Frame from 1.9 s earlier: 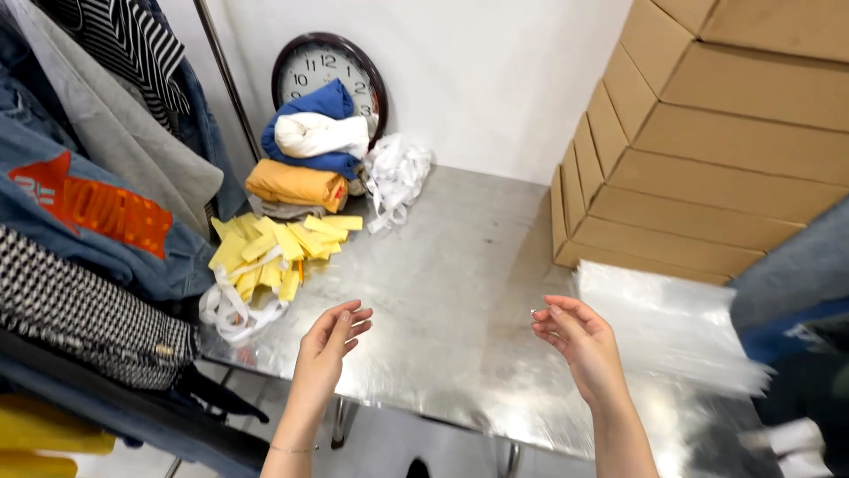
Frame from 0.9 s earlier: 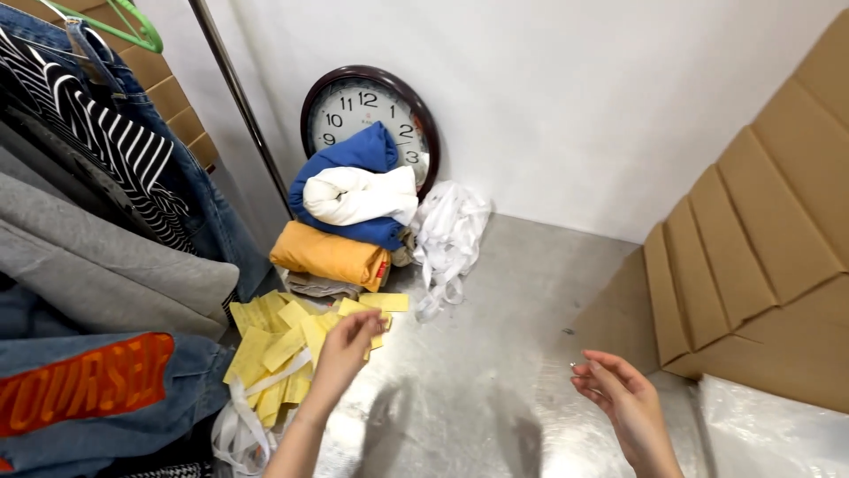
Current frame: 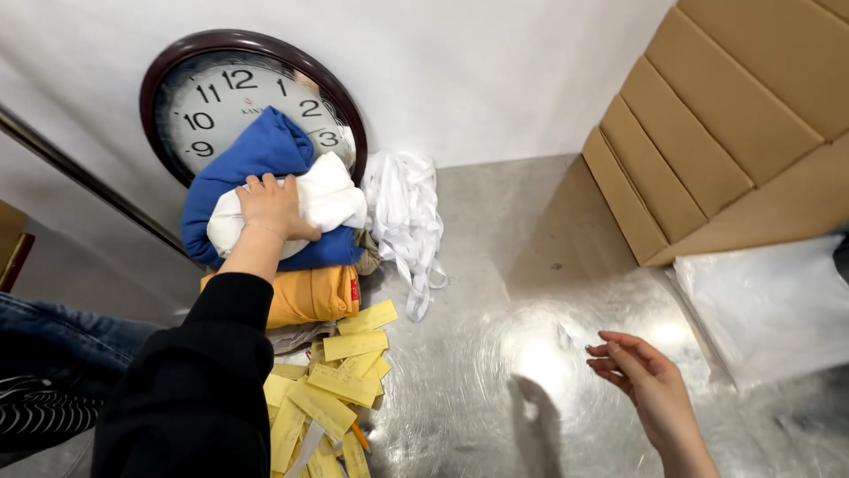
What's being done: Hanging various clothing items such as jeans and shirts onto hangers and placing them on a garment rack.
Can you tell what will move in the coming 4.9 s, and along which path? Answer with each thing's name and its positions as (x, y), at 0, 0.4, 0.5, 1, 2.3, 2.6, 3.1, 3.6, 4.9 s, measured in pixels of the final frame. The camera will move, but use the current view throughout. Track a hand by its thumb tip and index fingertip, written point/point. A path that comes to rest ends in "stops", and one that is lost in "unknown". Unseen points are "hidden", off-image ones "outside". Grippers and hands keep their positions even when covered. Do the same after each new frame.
white collared shirt: (295, 207) (297, 205) (305, 203) (625, 355) outside outside outside outside outside
left hand: (320, 239)/(289, 180) (310, 225)/(297, 188) (323, 216)/(308, 178) (616, 379)/(610, 310) outside outside outside outside outside
right hand: (613, 348)/(599, 337) (628, 362)/(613, 350) (632, 364)/(618, 351) (653, 424)/(669, 354) outside outside outside outside outside

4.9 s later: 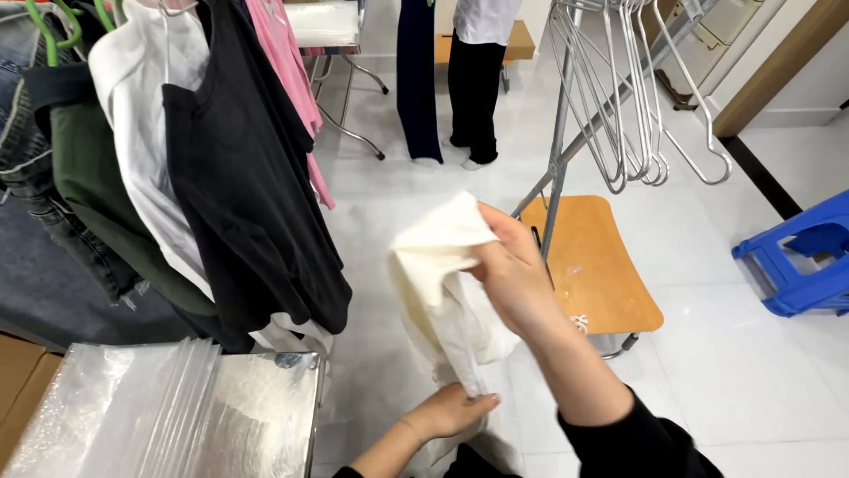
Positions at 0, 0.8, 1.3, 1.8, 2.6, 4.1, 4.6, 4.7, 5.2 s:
white collared shirt: (444, 292) (479, 328) (426, 307) (491, 369) (484, 264) (382, 293) (362, 260) (363, 270) (384, 232)
silver wire hanger: hidden hidden hidden hidden hidden (497, 305) (482, 279) (480, 274) (467, 249)
left hand: (500, 399)/(478, 405) (457, 236)/(471, 250) (326, 234)/(356, 224) (495, 403)/(486, 355) (452, 230)/(454, 220) (354, 213)/(350, 204) (318, 192)/(322, 176) (312, 190)/(316, 175) (420, 214)/(416, 181)
right hand: (461, 234)/(443, 227) (515, 392)/(520, 344) (509, 357)/(512, 319) (488, 369)/(488, 361) (605, 148)/(626, 152) (554, 368)/(543, 362) unknown

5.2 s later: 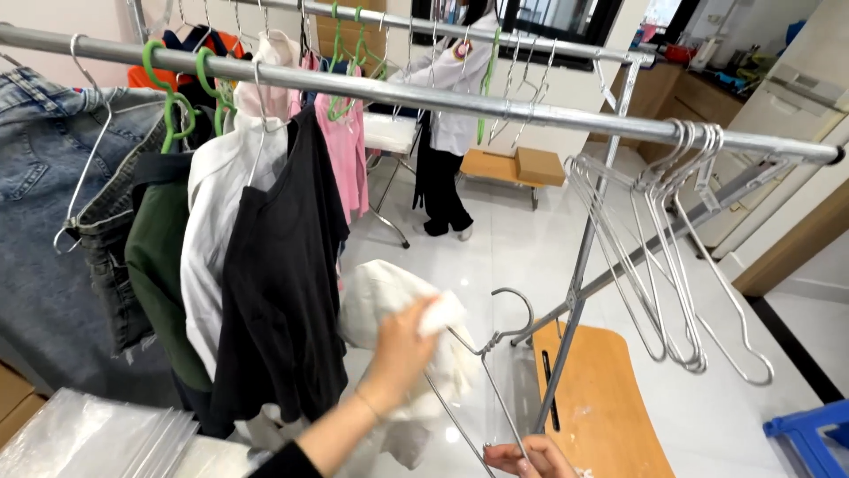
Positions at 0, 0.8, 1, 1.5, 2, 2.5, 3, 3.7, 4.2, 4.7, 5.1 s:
white collared shirt: (398, 339) (469, 432) (458, 441) (397, 442) outside (460, 395) (385, 273) (336, 275) stops
silver wire hanger: (475, 374) (539, 381) (531, 376) (394, 377) (451, 472) (371, 228) (334, 116) (277, 131) (277, 131) hidden hidden
left hand: (436, 329)/(438, 297) (467, 397)/(429, 390) (445, 392)/(408, 389) (333, 383)/(300, 398) (370, 442)/(342, 429) (362, 369)/(342, 334) (341, 269)/(349, 258) (306, 399)/(305, 374) outside outside unknown
right hand: (519, 458)/(509, 454) (599, 441)/(585, 430) (537, 449)/(548, 460) (552, 433)/(548, 434) outside/(569, 454) (604, 424)/(602, 421) (359, 213)/(360, 217) (350, 364)/(357, 334) (366, 425)/(361, 412) outside outside

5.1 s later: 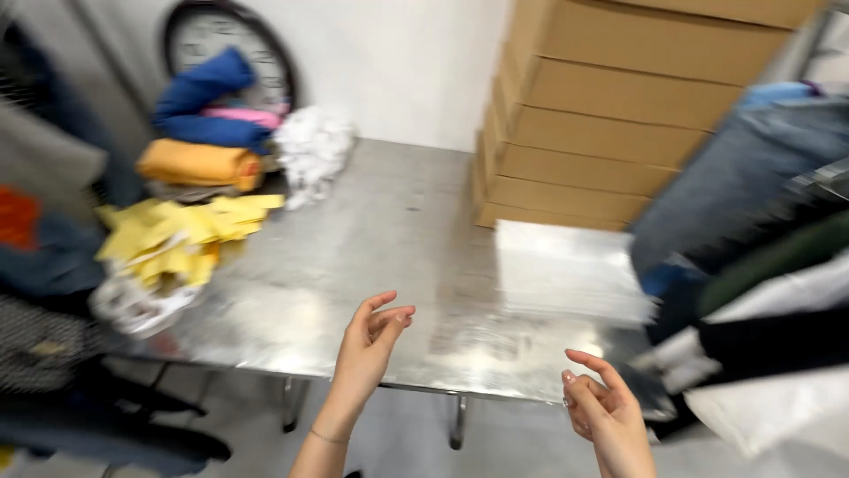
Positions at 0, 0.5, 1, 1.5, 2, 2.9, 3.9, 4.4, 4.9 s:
blue polo shirt with orange trim and white collar: (192, 109) (192, 109) (192, 109) (192, 109) (220, 112) (234, 77) (387, 376) outside outside
left hand: (401, 315)/(400, 297) (144, 272)/(161, 261) (126, 205)/(143, 200) (179, 143)/(181, 141) (225, 113)/(205, 77) (237, 78)/(226, 62) (358, 370)/(374, 332) outside outside
right hand: (567, 377)/(565, 355) (337, 289)/(334, 284) (276, 218)/(275, 221) (262, 152)/(269, 142) (258, 156)/(247, 127) (309, 68)/(312, 46) (482, 422)/(498, 406) outside outside

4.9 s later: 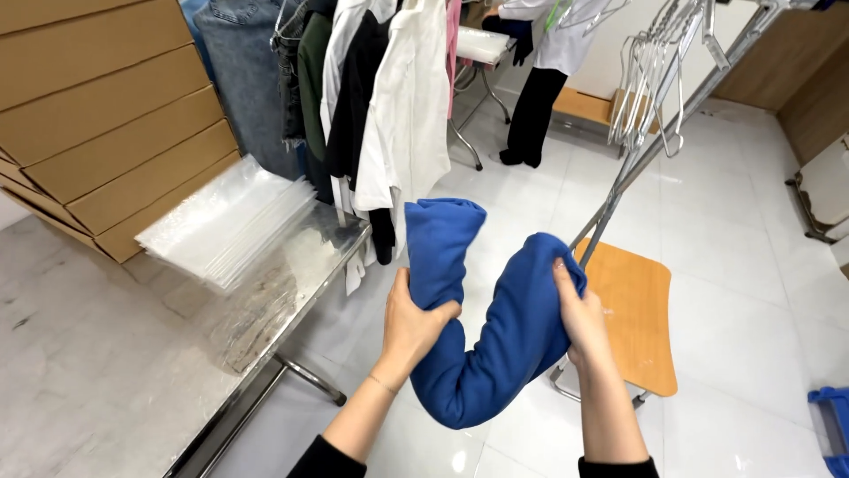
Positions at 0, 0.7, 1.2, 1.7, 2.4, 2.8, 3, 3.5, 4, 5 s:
blue polo shirt with orange trim and white collar: (484, 352) (509, 305) (506, 317) (494, 298) (454, 244) (445, 318) (472, 334) (508, 349) (479, 351) (496, 206)
left hand: (456, 311)/(425, 284) (402, 236)/(381, 236) (389, 207)/(371, 215) (549, 323)/(503, 241) (450, 114)/(452, 119) (353, 228)/(350, 224) (407, 326)/(380, 298) (513, 293)/(458, 234) (493, 220)/(504, 222) (479, 187)/(479, 190)
right hand: (554, 259)/(548, 283) (684, 294)/(683, 301) (730, 256)/(754, 242) (485, 261)/(475, 240) (468, 405)/(460, 381) (559, 309)/(539, 314) (558, 283)/(551, 279) (476, 445)/(448, 387) (551, 320)/(546, 319) (529, 209)/(530, 205)

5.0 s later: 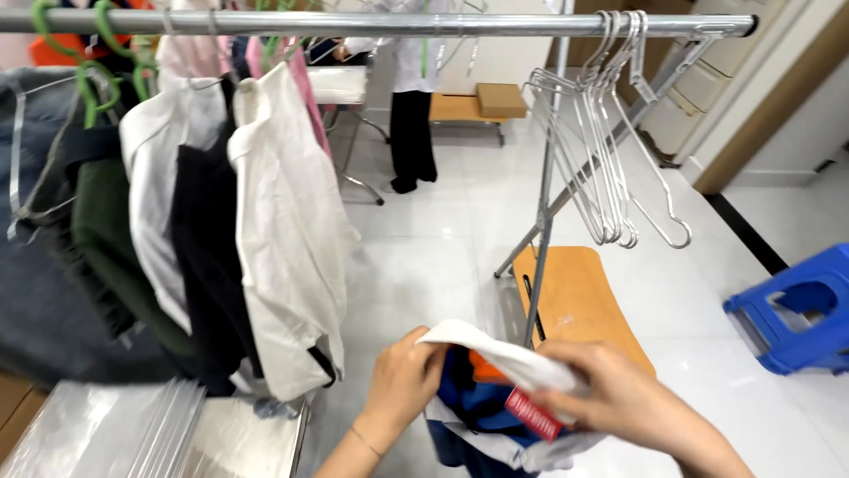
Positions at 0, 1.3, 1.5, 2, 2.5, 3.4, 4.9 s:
blue polo shirt with orange trim and white collar: (491, 405) (425, 297) (411, 315) (377, 331) (396, 341) (392, 375) (416, 328)
silver wire hanger: hidden (521, 212) (509, 309) (480, 345) (480, 318) (419, 282) (402, 236)
left hand: (442, 351)/(442, 353) (376, 227)/(385, 223) (357, 231)/(372, 227) (384, 252)/(393, 246) (424, 329)/(452, 286) (317, 281)/(325, 271) (413, 298)/(401, 272)
right hand: (539, 396)/(534, 382) (564, 275)/(557, 261) (553, 391)/(540, 355) (527, 427)/(511, 380) (501, 374)/(484, 332) (560, 321)/(579, 328) (435, 315)/(424, 274)

